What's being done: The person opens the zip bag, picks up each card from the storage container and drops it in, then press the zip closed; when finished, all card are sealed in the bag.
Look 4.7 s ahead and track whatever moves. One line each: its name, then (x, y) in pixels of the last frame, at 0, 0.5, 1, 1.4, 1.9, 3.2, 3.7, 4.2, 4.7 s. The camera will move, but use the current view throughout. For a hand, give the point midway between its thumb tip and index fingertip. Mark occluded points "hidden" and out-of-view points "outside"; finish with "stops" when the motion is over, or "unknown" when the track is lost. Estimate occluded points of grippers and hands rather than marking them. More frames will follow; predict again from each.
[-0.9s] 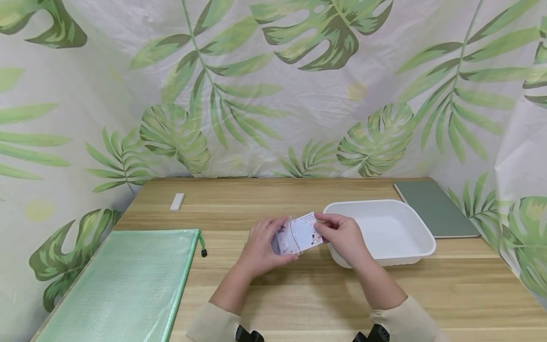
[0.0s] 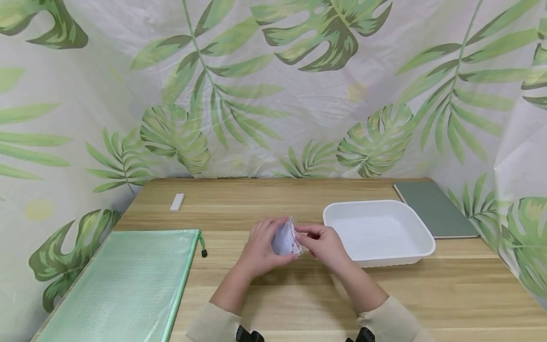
small clear zip bag: (285, 239) (284, 239) (278, 236) (290, 237) (290, 235) (290, 234) (290, 235) (283, 263) (278, 257)
white floral card: (286, 239) (284, 241) (276, 240) (290, 242) (290, 241) (290, 237) (290, 238) (283, 270) (280, 263)
left hand: (282, 236) (281, 234) (271, 221) (265, 215) (265, 214) (275, 215) (274, 217) (254, 232) (256, 225)
right hand: (285, 233) (283, 234) (287, 230) (289, 219) (291, 212) (278, 216) (279, 217) (274, 233) (272, 223)

